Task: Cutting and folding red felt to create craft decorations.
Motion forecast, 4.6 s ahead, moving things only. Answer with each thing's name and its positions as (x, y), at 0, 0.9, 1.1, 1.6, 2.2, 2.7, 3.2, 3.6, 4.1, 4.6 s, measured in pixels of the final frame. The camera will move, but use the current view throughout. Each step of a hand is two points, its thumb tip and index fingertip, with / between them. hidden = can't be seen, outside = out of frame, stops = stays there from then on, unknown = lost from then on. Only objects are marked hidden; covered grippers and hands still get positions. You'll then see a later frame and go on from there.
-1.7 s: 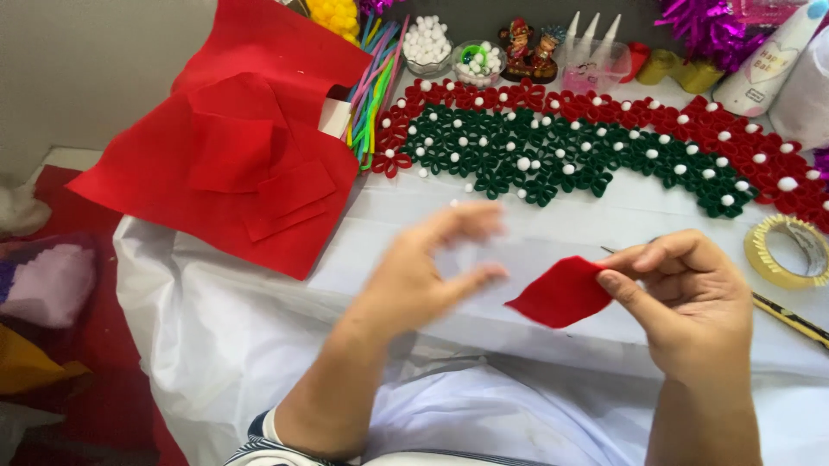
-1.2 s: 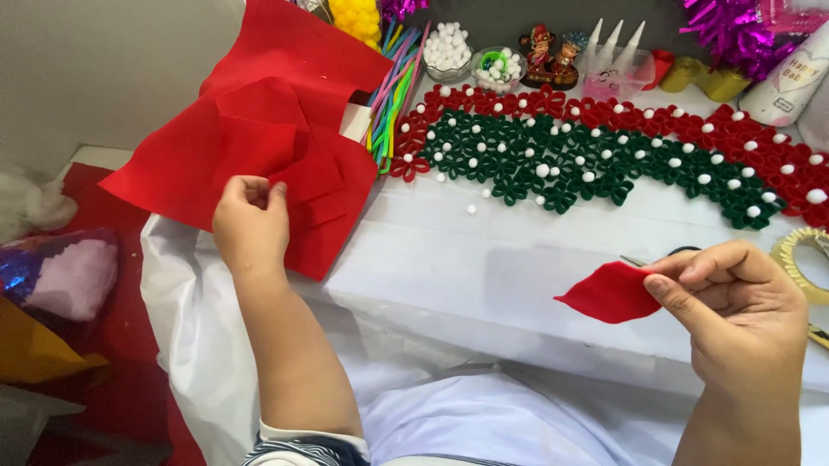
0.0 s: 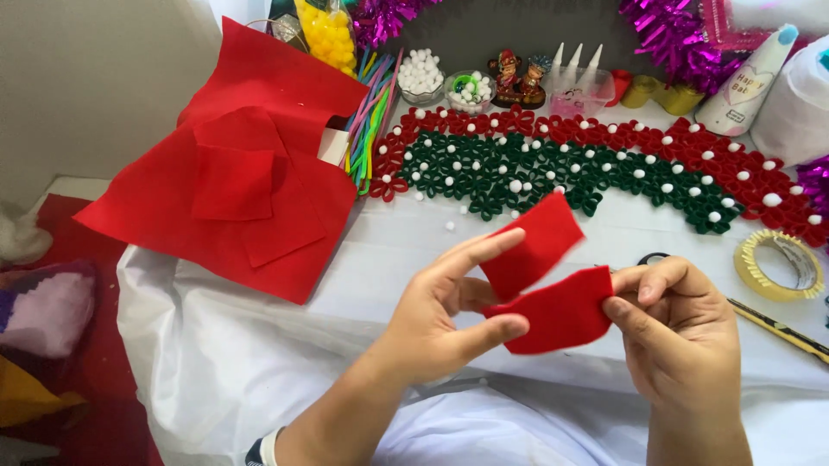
red felt piece: (554, 313) (560, 309) (537, 322) (486, 277) (479, 285) (478, 309) (525, 315) (536, 318) (540, 337) (548, 336)
black-handled scissors: (644, 265) (644, 265) (644, 265) (624, 274) (621, 295) (639, 262) (632, 306) (645, 324) (637, 319) (650, 323)
left hand: (521, 334)/(520, 239) (404, 234)/(391, 211) (510, 348)/(545, 325) (468, 311)/(491, 262) (478, 322)/(485, 260) (465, 306)/(476, 305) (496, 311)/(506, 237) (526, 332)/(503, 246) (526, 342)/(516, 265) (526, 336)/(506, 306)
right hand: (621, 308)/(645, 304) (624, 303)/(656, 288) (594, 322)/(617, 298) (650, 306)/(643, 268) (657, 320)/(639, 285) (633, 288)/(652, 249) (566, 327)/(615, 279) (563, 341)/(629, 296) (572, 325)/(631, 295) (579, 329)/(639, 299)

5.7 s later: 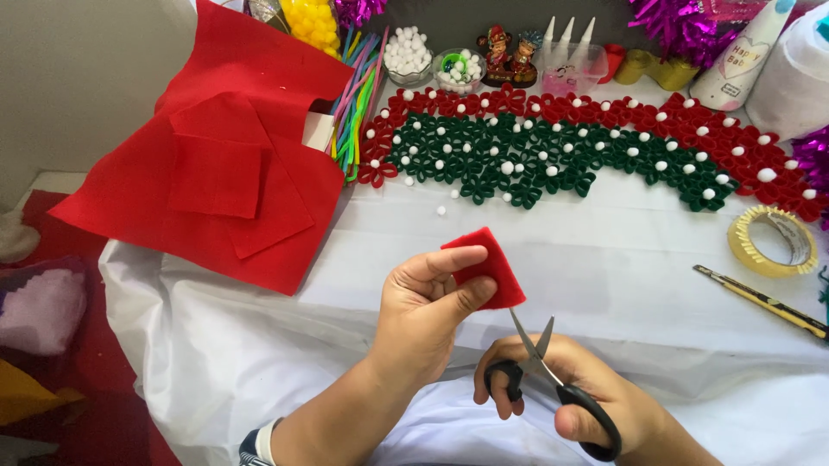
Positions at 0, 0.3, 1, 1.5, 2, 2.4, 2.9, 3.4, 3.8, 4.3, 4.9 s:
red felt piece: (486, 269) (505, 277) (508, 279) (523, 303) (417, 230) (263, 204) (428, 224) (546, 290) (539, 318) (544, 334) (550, 332)
black-handled scissors: (540, 369) (548, 341) (544, 339) (554, 347) (609, 305) (577, 281) (638, 284) (649, 277) (652, 292) (687, 361) (700, 379)
left hand: (486, 292)/(480, 257) (494, 295)/(507, 257) (497, 304)/(507, 263) (510, 324)/(527, 291) (430, 256)/(417, 205) (256, 212)/(245, 194) (432, 237)/(419, 194) (503, 290)/(492, 211) (516, 308)/(529, 291) (533, 338)/(488, 334) (535, 332)/(494, 307)
right hand: (564, 419)/(485, 399) (586, 384)/(509, 387) (568, 381)/(540, 399) (579, 394)/(527, 378) (632, 345)/(587, 360) (557, 311)/(573, 313) (567, 329)/(578, 273) (571, 302)/(621, 260) (566, 308)/(618, 270) (569, 342)/(646, 306) (571, 353)/(661, 313)

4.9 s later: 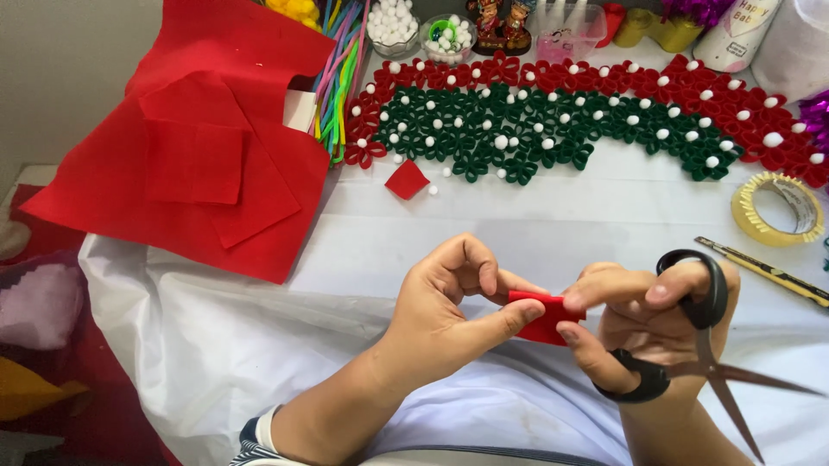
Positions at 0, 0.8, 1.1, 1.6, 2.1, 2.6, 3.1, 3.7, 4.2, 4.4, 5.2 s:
red felt piece: (545, 317) (547, 302) (549, 303) (554, 302) (549, 305) (547, 317) (546, 346) (549, 420) (547, 424) (552, 369) (559, 338)
black-handled scissors: (703, 364) (670, 359) (701, 351) (694, 343) (689, 327) (697, 370) (696, 330) (694, 370) (705, 402) (717, 367) (663, 426)
left hand: (530, 318)/(487, 293) (531, 321)/(536, 295) (531, 314)/(530, 297) (548, 356)/(542, 276) (521, 298)/(536, 261) (539, 329)/(528, 290) (529, 335)/(527, 320) (523, 405)/(552, 328) (523, 409)/(552, 341) (530, 368)/(527, 282) (535, 338)/(494, 236)
right hand: (568, 338)/(663, 295) (564, 331)/(655, 292) (559, 339)/(654, 288) (573, 333)/(655, 284) (582, 325)/(653, 278) (574, 340)/(658, 302) (571, 340)/(629, 289) (560, 409)/(625, 318) (561, 415)/(649, 330) (581, 423)/(641, 309) (567, 356)/(665, 366)

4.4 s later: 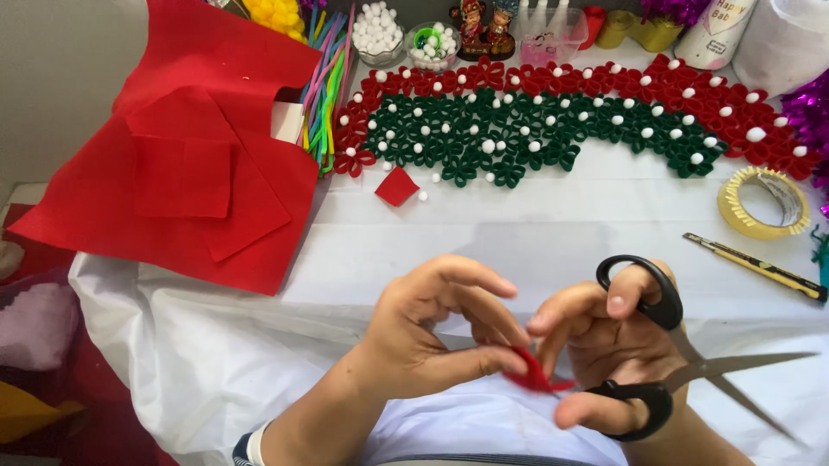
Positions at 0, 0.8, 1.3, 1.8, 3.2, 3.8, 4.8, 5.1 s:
red felt piece: (534, 374) (541, 342) (541, 351) (540, 344) (513, 331) (516, 324) (537, 287) (524, 272)
black-handled scissors: (693, 366) (645, 427) (615, 440) (699, 359) (772, 315) (756, 395) (686, 297) (667, 337)
left hand: (512, 373)/(506, 288) (518, 343)/(474, 243) (543, 387)/(454, 289) (531, 372)/(482, 293) (501, 354)/(463, 349) (516, 348)/(495, 334) (483, 308)/(498, 307) (489, 299)/(499, 257)
right hand: (565, 426)/(619, 311) (552, 359)/(643, 367) (532, 376)/(596, 406) (562, 355)/(633, 298) (687, 338)/(718, 258) (592, 390)/(705, 315) (577, 291)/(650, 261) (559, 306)/(650, 283)

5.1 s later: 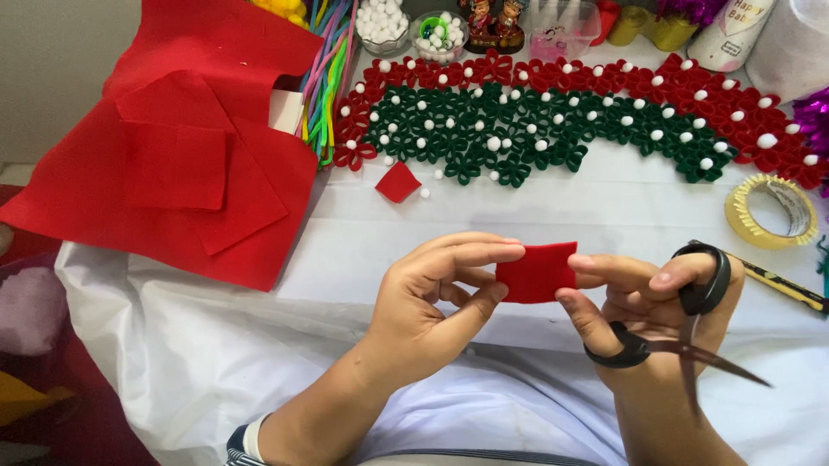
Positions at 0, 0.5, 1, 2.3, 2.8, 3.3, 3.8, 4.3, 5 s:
red felt piece: (536, 272) (542, 280) (553, 290) (554, 335) (547, 342) (537, 326) (544, 321) (504, 270) (507, 285)
black-handled scissors: (683, 344) (703, 341) (687, 358) (720, 397) (718, 379) (646, 402) (709, 341) (629, 263) (571, 250)
left hand: (499, 299)/(512, 256) (498, 312)/(515, 259) (522, 304)/(499, 235) (536, 337)/(501, 284) (540, 341)/(495, 264) (538, 365)/(489, 273) (533, 343)/(520, 248) (506, 296)/(495, 239) (487, 278)/(515, 244)
right hand: (570, 308)/(668, 288) (578, 314)/(670, 286) (573, 314)/(666, 301) (570, 349)/(668, 323) (571, 349)/(660, 310) (524, 377)/(617, 329) (581, 335)/(653, 294) (552, 291)/(614, 227) (595, 291)/(581, 266)

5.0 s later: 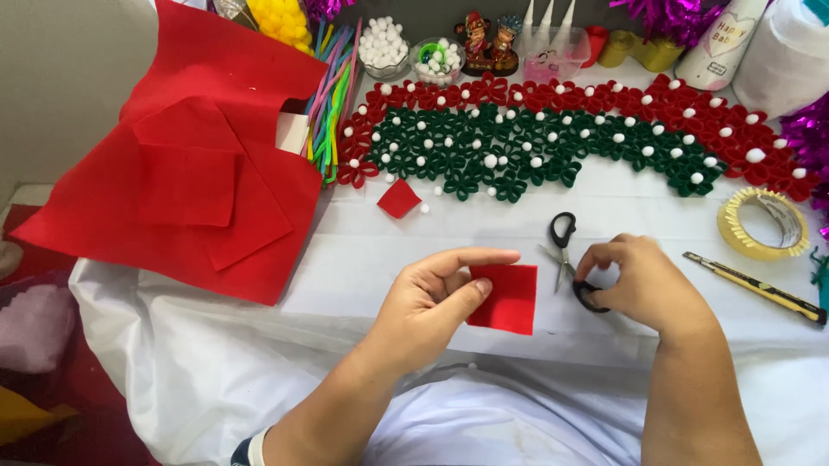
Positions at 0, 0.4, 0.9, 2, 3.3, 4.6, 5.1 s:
red felt piece: (503, 298) (523, 326) (520, 323) (525, 321) (526, 318) (522, 326) (531, 323)
left hand: (483, 291)/(510, 258) (504, 322)/(531, 308) (512, 320)/(527, 298) (496, 306)/(520, 298) (519, 339)/(532, 302) (518, 317)/(481, 319) (518, 344)/(531, 315)
right hand: (592, 303)/(577, 279) (538, 337)/(547, 297) (558, 330)/(554, 315) (547, 337)/(560, 317) (557, 346)/(556, 310) (545, 351)/(555, 330) (551, 357)/(558, 317)

